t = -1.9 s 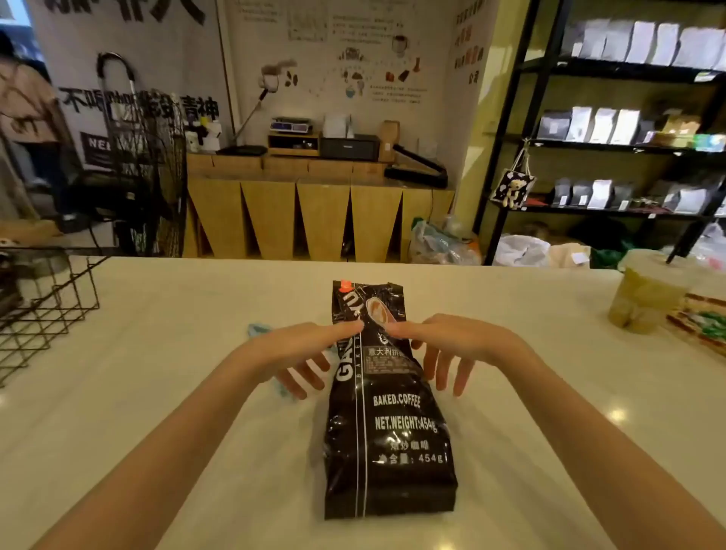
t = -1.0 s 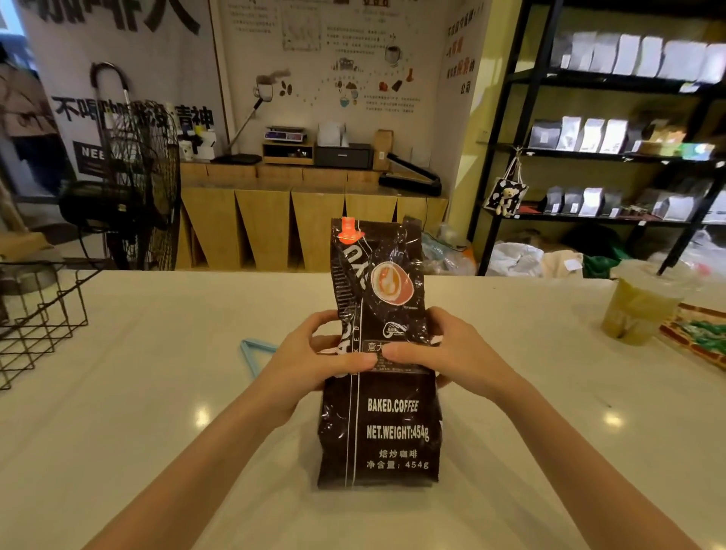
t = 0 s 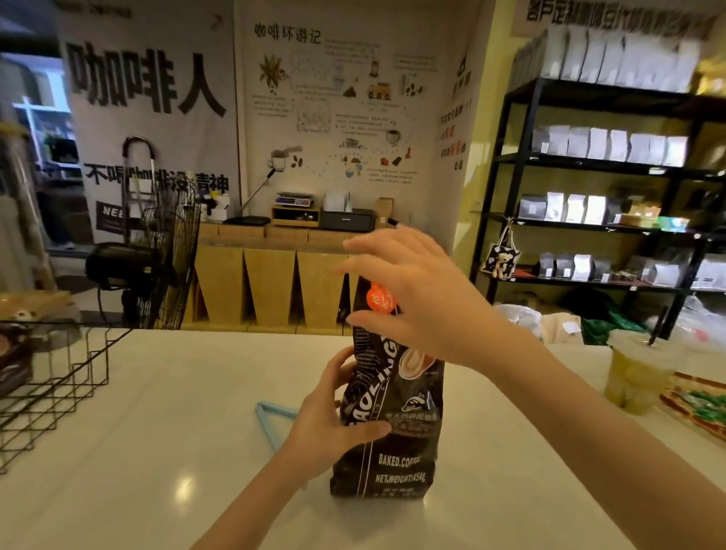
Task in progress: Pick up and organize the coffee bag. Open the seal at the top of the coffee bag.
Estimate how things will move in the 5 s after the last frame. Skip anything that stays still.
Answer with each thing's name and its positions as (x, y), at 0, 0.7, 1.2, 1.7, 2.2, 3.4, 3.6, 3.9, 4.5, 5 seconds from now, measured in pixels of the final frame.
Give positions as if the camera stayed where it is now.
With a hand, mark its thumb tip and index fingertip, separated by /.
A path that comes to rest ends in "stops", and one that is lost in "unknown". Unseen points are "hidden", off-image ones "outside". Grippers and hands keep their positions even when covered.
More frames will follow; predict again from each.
dark brown coffee bag: (394, 386) (395, 391) (403, 392) (403, 391) (414, 387) (399, 386) stops
left hand: (398, 424)/(364, 348) (362, 378)/(366, 364) (365, 374)/(379, 368) (395, 399)/(386, 365) (385, 400)/(381, 370) (373, 365)/(381, 357) (370, 365)/(377, 359) (386, 355)/(375, 347) (381, 358)/(368, 356) (486, 277)/(469, 243)
right hand: (344, 314)/(331, 258) (345, 302)/(359, 298) (361, 298)/(374, 294) (381, 323)/(376, 308) (377, 313)/(380, 304) (351, 309)/(363, 304) (348, 311)/(355, 304) (348, 309)/(356, 305) (441, 360)/(455, 338) (437, 392)/(439, 393)

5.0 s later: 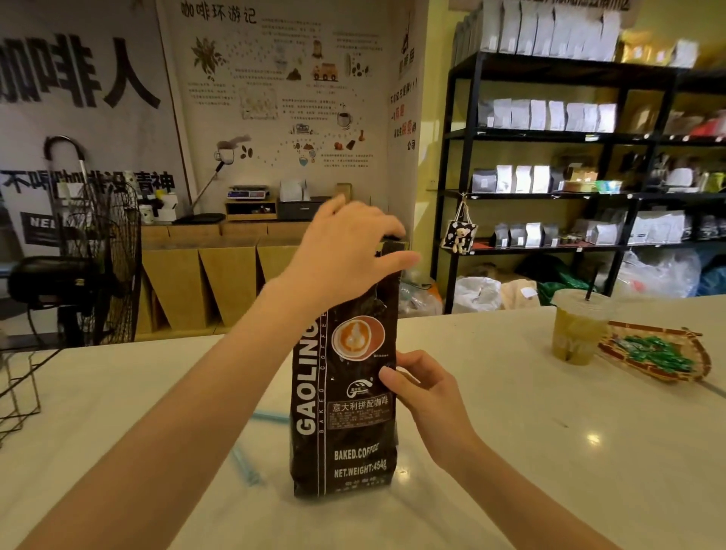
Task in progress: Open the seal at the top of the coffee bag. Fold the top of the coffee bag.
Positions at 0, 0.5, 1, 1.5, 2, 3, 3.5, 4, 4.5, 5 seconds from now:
dark brown coffee bag: (346, 372) (348, 373) (347, 372) (340, 381) (330, 405) (313, 414) (319, 404) (332, 390) stops
left hand: (420, 251)/(403, 219) (406, 238)/(400, 236) (407, 244)/(395, 242) (395, 219)/(372, 251) (391, 218)/(375, 290) (371, 213)/(366, 281) (380, 217)/(360, 222) (321, 336)/(313, 324) (311, 331)/(317, 334) (296, 298)/(306, 308)
right hand: (385, 371)/(388, 372) (390, 376)/(386, 378) (389, 381)/(387, 387) (373, 385)/(364, 373) (358, 404)/(366, 406) (344, 424)/(354, 438) (310, 401)/(326, 345) (333, 356)/(338, 316) (343, 340)/(340, 328) (358, 314)/(349, 306)

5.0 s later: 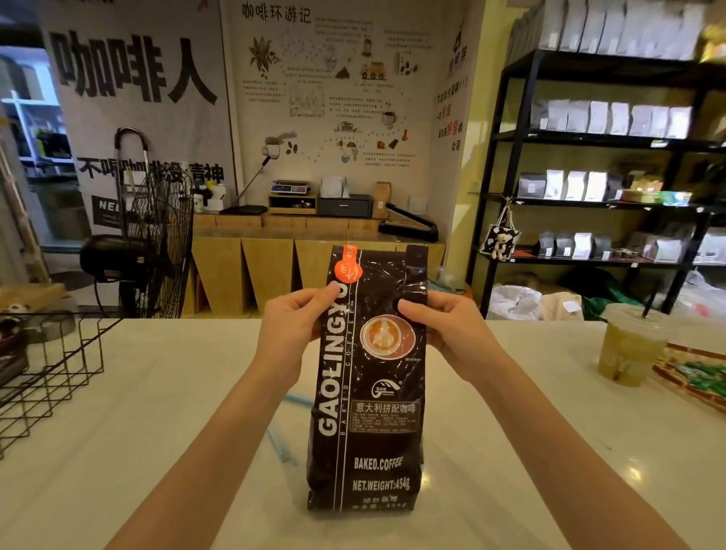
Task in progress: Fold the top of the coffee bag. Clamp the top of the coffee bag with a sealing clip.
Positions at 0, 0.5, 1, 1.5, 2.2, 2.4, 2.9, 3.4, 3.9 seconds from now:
dark brown coffee bag: (372, 380) (374, 382) (375, 399) (376, 405) (378, 417) stops
light blue sealing clip: (285, 420) (285, 420) (285, 420) (285, 420) (285, 420) (285, 420) (279, 410) (284, 337) (306, 290)
left hand: (339, 287)/(349, 297) (336, 286)/(342, 265) (355, 301)/(355, 298) (353, 302)/(363, 309) (347, 307)/(363, 317) (320, 322)/(334, 320) (259, 418)/(270, 406) (270, 347)/(274, 343) (292, 297)/(297, 272)
right hand: (400, 307)/(390, 299) (409, 300)/(425, 246) (408, 315)/(399, 299) (403, 312)/(395, 314) (406, 315)/(390, 315) (404, 314)/(389, 316) (402, 313)/(387, 315) (407, 317)/(393, 319) (405, 316)/(396, 320)

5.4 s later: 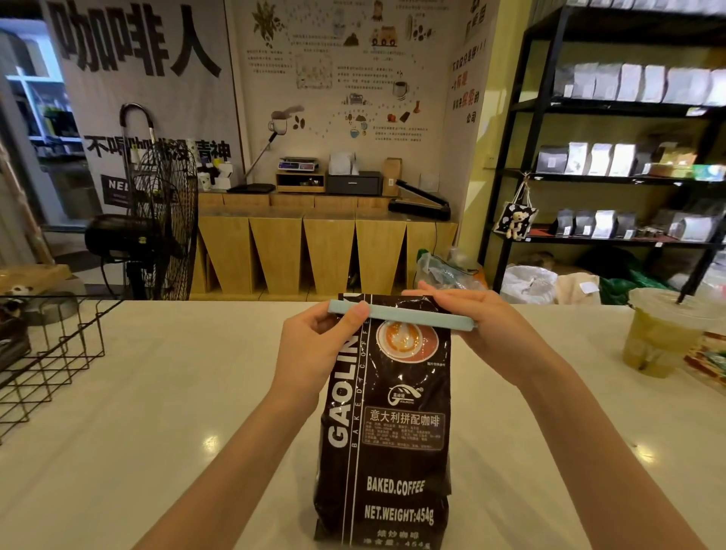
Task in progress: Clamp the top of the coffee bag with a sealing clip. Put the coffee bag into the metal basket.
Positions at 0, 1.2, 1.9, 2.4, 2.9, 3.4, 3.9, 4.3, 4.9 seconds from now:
dark brown coffee bag: (388, 420) (385, 430) (387, 424) (384, 425) (381, 428) (381, 431) (361, 430) (219, 432) outside
light blue sealing clip: (400, 315) (396, 318) (413, 318) (400, 315) (392, 319) (393, 321) (350, 323) (145, 330) outside
left hand: (366, 308)/(368, 305) (369, 300)/(371, 301) (387, 304)/(391, 268) (436, 314)/(425, 301) (430, 313)/(424, 299) (412, 336)/(353, 250) (341, 380)/(330, 363) (176, 374)/(170, 375) outside
right hand: (429, 292)/(405, 289) (437, 323)/(419, 314) (443, 323)/(433, 310) (445, 318)/(425, 302) (437, 315)/(428, 299) (441, 316)/(426, 303) (398, 396)/(388, 362) (254, 399)/(255, 378) outside

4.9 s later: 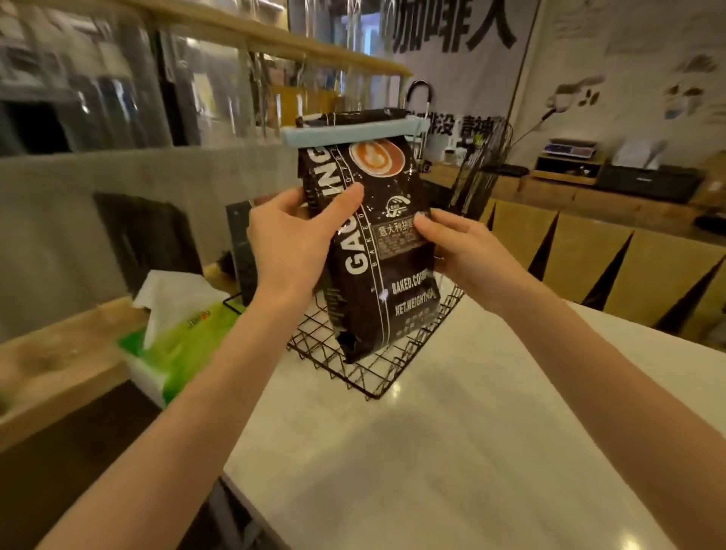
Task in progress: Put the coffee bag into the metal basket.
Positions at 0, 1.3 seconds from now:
dark brown coffee bag: (372, 232) (294, 260)
light blue sealing clip: (356, 132) (291, 200)
left hand: (361, 188)/(343, 181) (307, 244)/(250, 221)
right hand: (408, 220)/(397, 220) (330, 250)/(335, 246)

